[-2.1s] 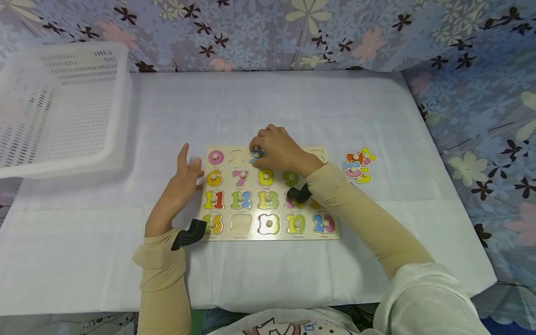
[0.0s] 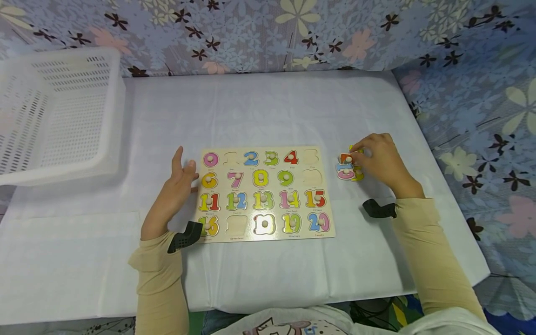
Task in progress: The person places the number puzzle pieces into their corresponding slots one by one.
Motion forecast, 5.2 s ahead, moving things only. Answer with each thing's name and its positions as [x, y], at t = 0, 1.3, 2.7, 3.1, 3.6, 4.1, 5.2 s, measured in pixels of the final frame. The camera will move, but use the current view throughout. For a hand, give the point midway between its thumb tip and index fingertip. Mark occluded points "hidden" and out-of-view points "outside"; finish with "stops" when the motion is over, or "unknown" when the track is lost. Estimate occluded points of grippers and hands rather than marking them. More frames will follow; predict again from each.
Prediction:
red number 1 puzzle piece: [345, 158] [333, 146] [230, 159] stops
blue and pink number 10 puzzle piece: [345, 171] [345, 171] [345, 171] [345, 171] [344, 171] [335, 168] [312, 177]
right hand: [357, 154] [333, 150] [242, 157] [318, 160] [350, 171] [340, 168] [342, 161]

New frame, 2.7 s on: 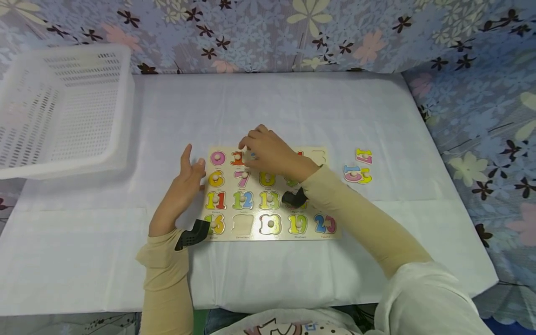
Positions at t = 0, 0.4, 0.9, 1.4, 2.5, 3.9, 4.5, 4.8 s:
blue and pink number 10 puzzle piece: [353, 173] [353, 173] [353, 173] [343, 170] [321, 179] stops
yellow and pink number 17 puzzle piece: [363, 156] [363, 156] [363, 156] [363, 156] hidden [277, 189] [239, 224] [240, 224]
right hand: [250, 157] [326, 162] [358, 173] [348, 170] [351, 163] [283, 190] [245, 225] [247, 227]

